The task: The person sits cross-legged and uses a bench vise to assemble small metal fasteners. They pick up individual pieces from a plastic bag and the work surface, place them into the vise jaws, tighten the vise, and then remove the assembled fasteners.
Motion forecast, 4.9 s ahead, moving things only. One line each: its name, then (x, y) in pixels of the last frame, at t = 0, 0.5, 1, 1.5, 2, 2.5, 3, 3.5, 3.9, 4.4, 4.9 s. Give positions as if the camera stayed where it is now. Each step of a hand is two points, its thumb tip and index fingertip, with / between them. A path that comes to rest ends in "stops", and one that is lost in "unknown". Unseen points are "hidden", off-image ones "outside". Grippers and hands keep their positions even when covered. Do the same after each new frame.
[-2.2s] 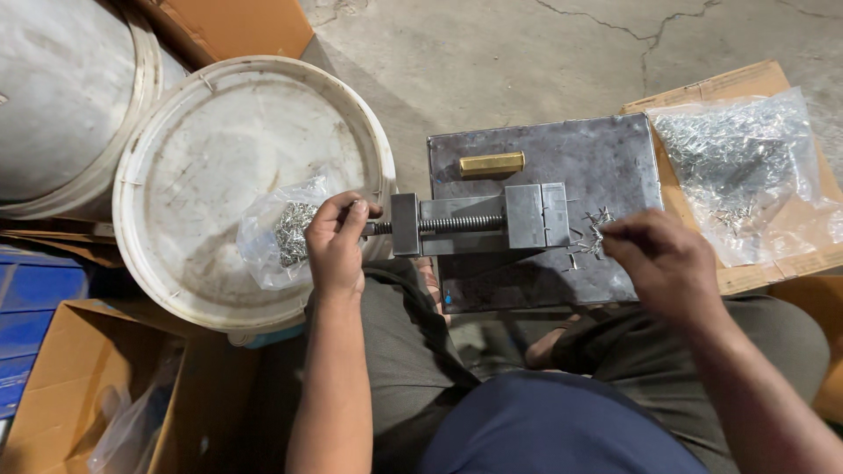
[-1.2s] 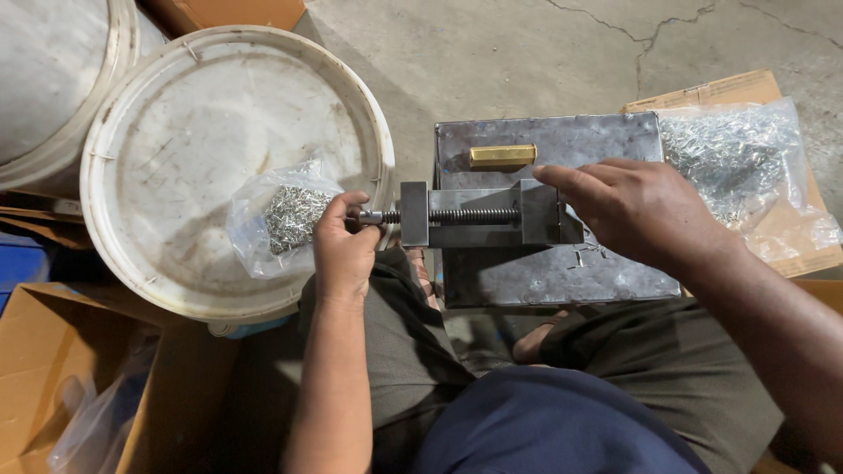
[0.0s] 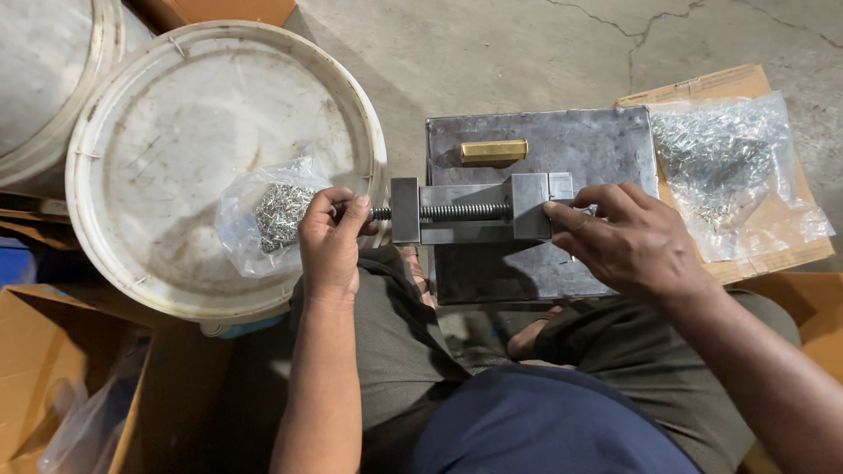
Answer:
left hand: (363, 198)/(357, 194) (366, 202)/(356, 194) (359, 204)/(333, 180) (330, 193)/(311, 184) (361, 216)/(331, 197) (359, 180)/(367, 197) (361, 181)/(365, 214) (367, 187)/(365, 202) (376, 201)/(347, 184) (363, 210)/(340, 198) (361, 210)/(338, 198)
right hand: (557, 240)/(550, 206) (570, 240)/(576, 190) (588, 281)/(586, 266) (569, 267)/(572, 256) (602, 251)/(596, 253) (599, 256)/(593, 255) stops

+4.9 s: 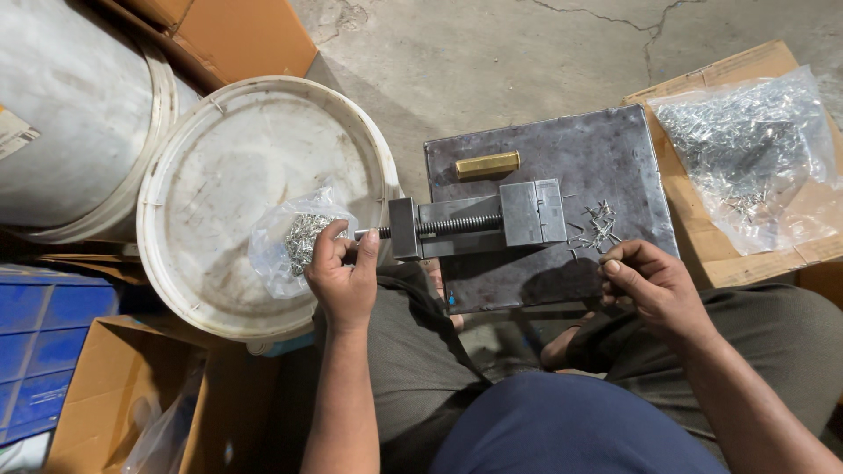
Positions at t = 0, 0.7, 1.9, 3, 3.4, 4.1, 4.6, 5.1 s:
small metal pin: (601, 261) (602, 261) (602, 277) (546, 197) stops
left hand: (372, 231)/(351, 223) (359, 233)/(355, 226) (444, 293)/(441, 277) (561, 299)/(564, 274) (561, 299)/(565, 275) (550, 302)/(555, 281) (553, 298)/(559, 278) (555, 294)/(558, 281)
right hand: (611, 262)/(604, 261) (613, 263)/(604, 261) (614, 282)/(607, 280) (566, 196)/(569, 189) (562, 198)/(568, 188) (568, 203)/(574, 194) (582, 194)/(588, 192) (574, 280)/(569, 281)

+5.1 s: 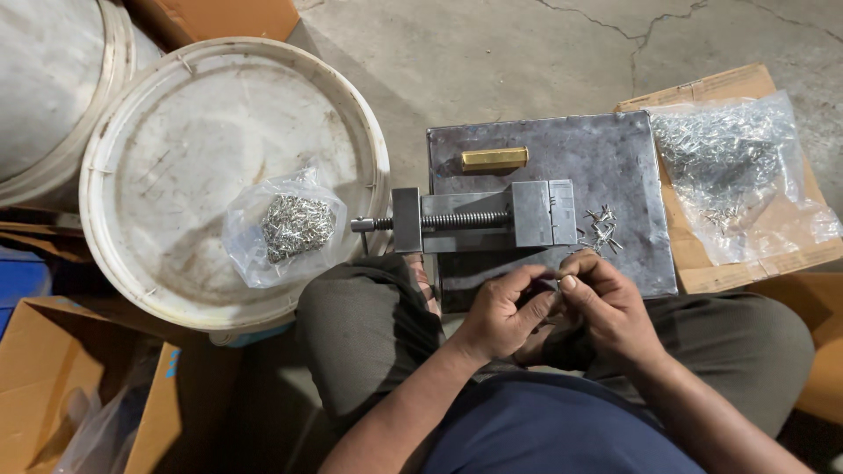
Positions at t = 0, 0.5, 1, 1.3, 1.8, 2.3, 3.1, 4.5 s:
small metal pin: (557, 278) (556, 291) (554, 295) (563, 195) (558, 198) (546, 202) (546, 202) hidden
small metal pin: hidden hidden hidden hidden hidden hidden (575, 248) (559, 191)
left hand: (553, 296)/(555, 283) (558, 302)/(566, 300) (552, 299)/(559, 307) (552, 300)/(559, 286) (556, 301)/(563, 286) (548, 303)/(553, 291) (547, 301)/(549, 286) (565, 299)/(560, 280)
right hand: (568, 283)/(563, 283) (566, 289)/(561, 285) (566, 295)/(567, 287) (578, 202)/(582, 195) (575, 195)/(573, 182) (594, 273)/(594, 260) (583, 254)/(588, 248) (573, 193)/(575, 183)

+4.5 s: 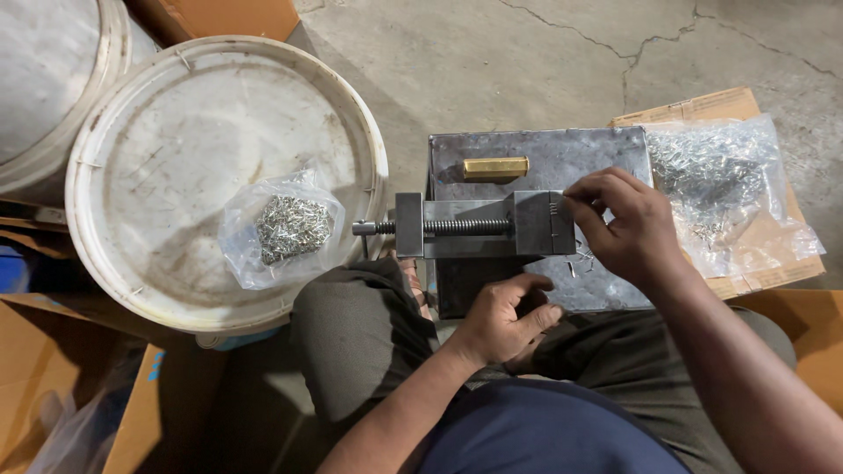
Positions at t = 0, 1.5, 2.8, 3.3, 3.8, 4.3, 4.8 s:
left hand: (561, 309)/(556, 289) (555, 312)/(553, 296) (559, 308)/(556, 289) (560, 309)/(559, 292) (536, 298)/(540, 290) (536, 301)/(534, 288) (549, 308)/(547, 280)
right hand: (571, 204)/(573, 195) (580, 253)/(582, 245) (571, 208)/(572, 198) (564, 208)/(565, 197) (575, 310)/(578, 298) (550, 312)/(550, 299) (566, 296)/(560, 297)

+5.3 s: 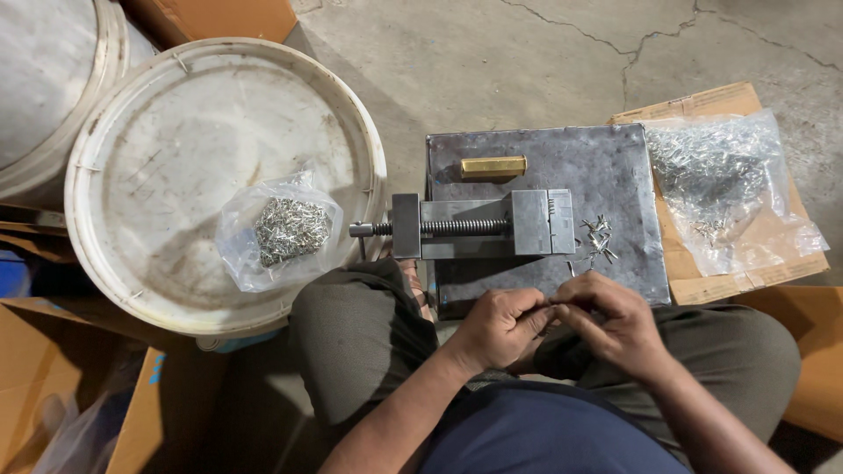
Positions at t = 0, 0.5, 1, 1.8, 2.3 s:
small metal pin: (549, 304) (559, 192) (556, 194) (545, 201) hidden
small metal pin: hidden hidden hidden (603, 273) (571, 302)
left hand: (554, 314)/(551, 317) (555, 310)/(555, 297) (559, 311)/(558, 301) (551, 315)/(548, 298) (553, 315)/(556, 294)
right hand: (565, 309)/(563, 297) (572, 198)/(575, 190) (563, 199)/(563, 191) (608, 280)/(612, 268) (583, 302)/(576, 303)

